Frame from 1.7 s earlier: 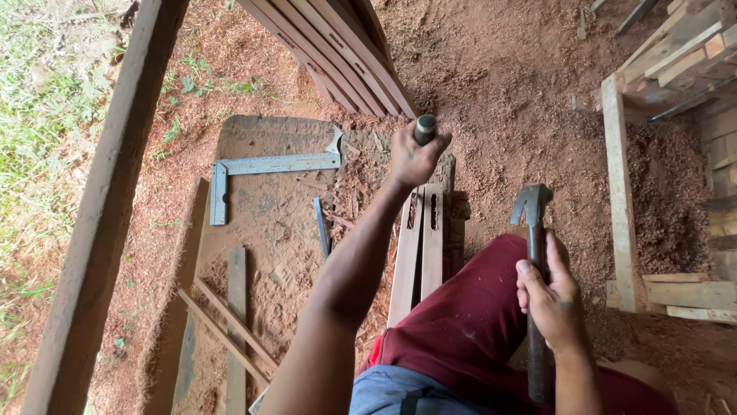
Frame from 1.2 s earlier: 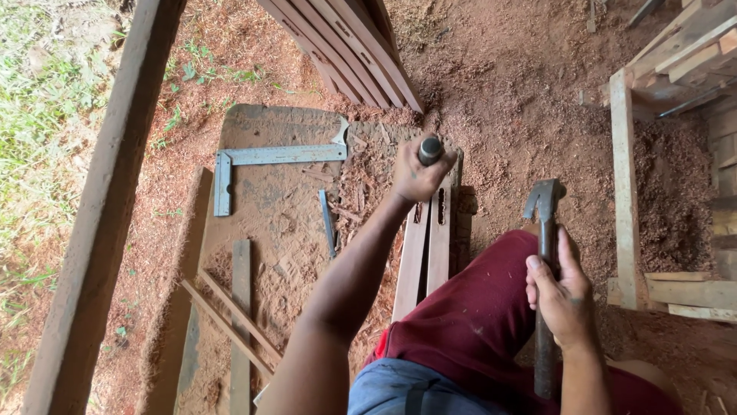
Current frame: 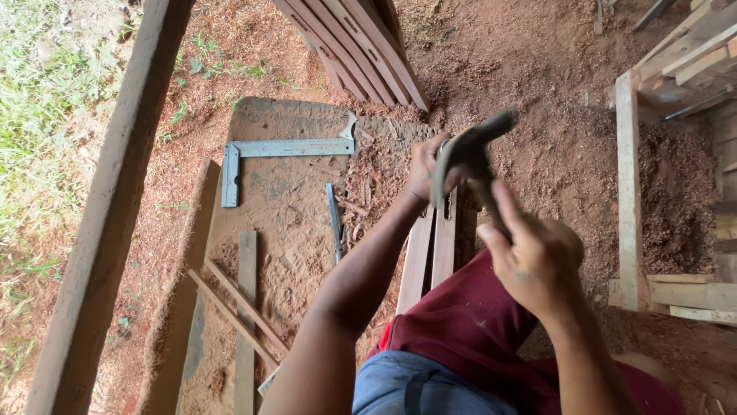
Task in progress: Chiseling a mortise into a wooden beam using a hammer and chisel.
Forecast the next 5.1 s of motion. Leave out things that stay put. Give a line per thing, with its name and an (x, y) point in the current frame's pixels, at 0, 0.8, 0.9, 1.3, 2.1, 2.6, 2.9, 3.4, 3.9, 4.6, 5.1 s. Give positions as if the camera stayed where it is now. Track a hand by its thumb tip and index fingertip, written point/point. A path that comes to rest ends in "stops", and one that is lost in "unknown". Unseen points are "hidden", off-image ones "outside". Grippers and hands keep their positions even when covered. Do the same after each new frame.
claw hammer: (488, 196) (519, 238) (529, 245) (532, 246) (528, 238) (482, 204) (582, 199) (658, 186) (525, 223) (541, 247) (542, 239)
wide chisel with black handle: (438, 161) (395, 160) (393, 162) (421, 172) (423, 173) (430, 178) (436, 172) (430, 177) (389, 195) (423, 154) (426, 151)
left hand: (463, 156)/(459, 157) (404, 134)/(399, 145) (398, 138)/(394, 148) (444, 166)/(432, 173) (445, 171)/(432, 174) (462, 173)/(455, 166) (459, 172)/(448, 173) (450, 173)/(439, 177) (407, 189)/(400, 192) (452, 132)/(439, 155) (456, 134)/(443, 153)
right hand: (485, 225)/(496, 188) (509, 257)/(522, 218) (517, 260)/(532, 225) (518, 260)/(537, 224) (512, 255)/(540, 217) (478, 225)/(491, 183) (557, 222)/(580, 182) (607, 210)/(730, 167) (515, 240)/(526, 202) (531, 247)/(546, 214) (530, 244)/(548, 212)

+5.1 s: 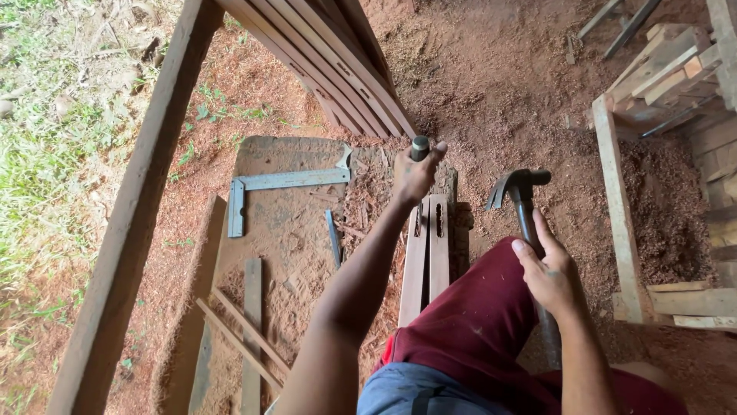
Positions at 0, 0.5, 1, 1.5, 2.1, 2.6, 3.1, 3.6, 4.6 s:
claw hammer: (531, 239) (524, 212) (482, 194) (463, 199) (529, 246) (532, 244) (527, 247) (459, 223) (519, 249)
wide chisel with black handle: (419, 164) (427, 182) (426, 184) (407, 191) (386, 199) (422, 187) (430, 185) (424, 186) (412, 187)
left hand: (445, 146)/(435, 164) (456, 175)/(440, 186) (452, 181)/(442, 185) (445, 168)/(434, 181) (400, 184)/(396, 188) (446, 180)/(435, 187) (453, 179)/(441, 188) (457, 196)/(451, 186) (437, 180)/(423, 192)
right hand: (520, 243)/(535, 214) (513, 226)/(526, 183) (478, 217)/(483, 169) (469, 228)/(467, 178) (515, 248)/(526, 221) (519, 251)/(538, 217) (513, 262)/(531, 227) (465, 240)/(458, 202) (509, 263)/(525, 226)

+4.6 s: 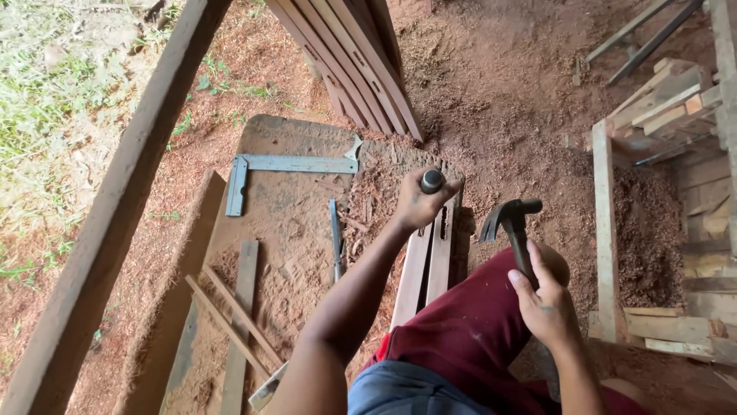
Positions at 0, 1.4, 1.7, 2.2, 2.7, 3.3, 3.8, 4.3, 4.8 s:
claw hammer: (525, 263) (542, 218) (460, 235) (537, 291) (660, 270) (469, 244) (489, 240) (549, 255) (542, 262)
wide chisel with black handle: (430, 189) (435, 199) (428, 195) (416, 188) (437, 197) (430, 218) (424, 235) (422, 191) (378, 241)
left hand: (457, 185)/(440, 195) (454, 195)/(442, 202) (456, 199)/(440, 214) (431, 182)/(435, 180) (462, 195)/(444, 201) (467, 199)/(460, 203) (450, 242)/(436, 241) (462, 190)/(444, 184) (373, 275)/(399, 258)
right hand: (515, 276)/(533, 241) (533, 250)/(562, 200) (455, 257)/(465, 214) (527, 307)/(549, 270) (630, 298)/(694, 242) (471, 266)/(474, 225) (484, 259)/(491, 220) (535, 259)/(553, 229) (528, 268)/(547, 234)

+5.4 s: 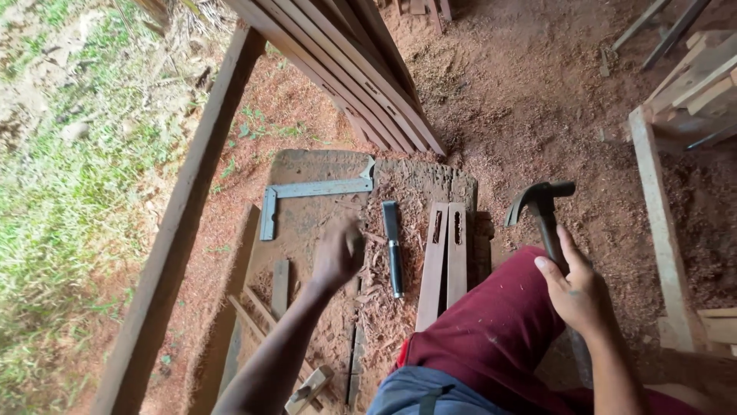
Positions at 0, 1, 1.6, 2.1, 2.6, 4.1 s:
claw hammer: (555, 254) (552, 247) (541, 186) (620, 208) (556, 179) (547, 252)
narrow chisel with wooden handle: (346, 248) (410, 197) (424, 211) (432, 212) (431, 210) (440, 202)
left hand: (356, 229)/(362, 223) (420, 176)/(417, 193) (439, 192)/(435, 206) (452, 196)/(441, 208) (452, 194)/(440, 207) (468, 193)/(451, 205)
right hand: (541, 261)/(561, 225) (538, 254)/(560, 221) (534, 234)/(556, 187) (578, 208)/(579, 200) (520, 233)/(550, 171) (534, 260)/(546, 226)

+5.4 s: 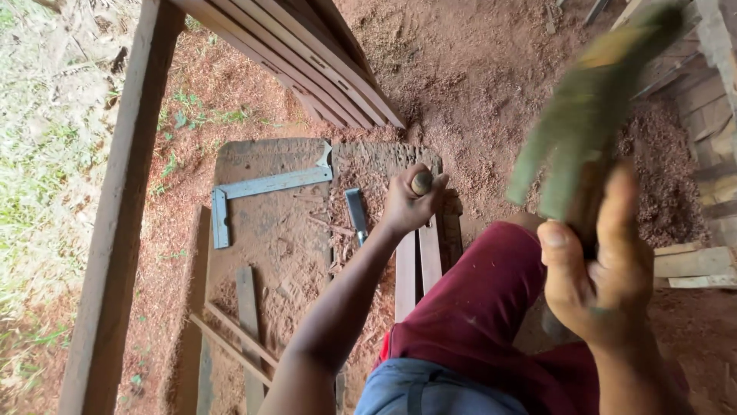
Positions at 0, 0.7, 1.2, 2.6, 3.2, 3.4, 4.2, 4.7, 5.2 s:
claw hammer: (582, 196) (513, 222) (510, 225) (443, 250) (516, 244) (512, 237) (556, 270) (558, 260) (556, 260)
narrow chisel with wooden handle: (419, 190) (422, 174) (380, 205) hidden (389, 223) (379, 176) (467, 205) (470, 202) (461, 194)
left hand: (446, 177)/(432, 191) (447, 169)/(437, 185) (399, 182)/(391, 200) (433, 198)/(417, 210) (425, 222)/(405, 216) (407, 165)/(391, 150) (505, 206)/(495, 199) (514, 208)/(498, 201) (494, 194)/(485, 189)
right hand: (562, 229)/(620, 166) (505, 227)/(507, 195) (500, 231)/(505, 198) (446, 275)/(444, 230) (504, 239)/(512, 206) (502, 250)/(512, 215) (551, 258)/(580, 231) (552, 249)/(570, 219) (548, 253)/(575, 221)

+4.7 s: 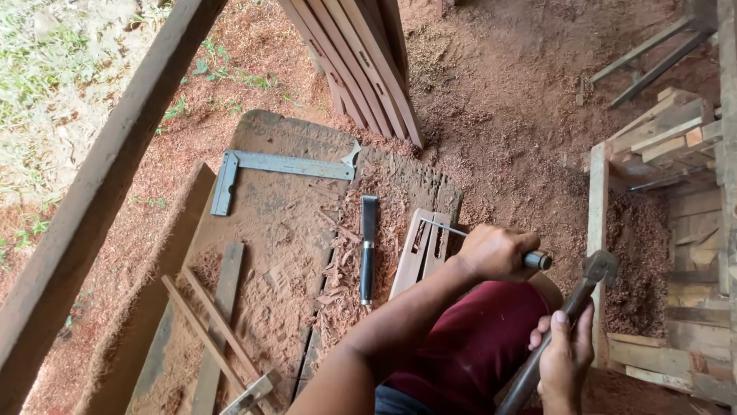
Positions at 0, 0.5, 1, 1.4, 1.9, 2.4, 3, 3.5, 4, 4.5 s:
claw hammer: (562, 325) (562, 325) (527, 292) (694, 367) (620, 270) (498, 276) (538, 298) (538, 302) (544, 306) (544, 303)
narrow chisel with wooden handle: (495, 244) (490, 234) (476, 235) (461, 209) (457, 207) (453, 208) (461, 160) (431, 218) (414, 191) (416, 195)
left hand: (538, 264)/(522, 252) (524, 245)/(515, 237) (517, 244)/(529, 213) (492, 206)/(480, 212) (490, 215)/(471, 215) (486, 213)/(469, 213) (496, 143)/(485, 154) (466, 211)/(439, 222) (431, 171)/(425, 185) (433, 182)/(427, 192)
right hand: (561, 313)/(583, 290) (558, 316)/(589, 294) (511, 309)/(536, 277) outside/(708, 340) (598, 285)/(609, 270) (491, 290)/(506, 259) (527, 302)/(554, 279) (528, 304)/(554, 279) (534, 308)/(563, 283) (532, 304)/(562, 278)

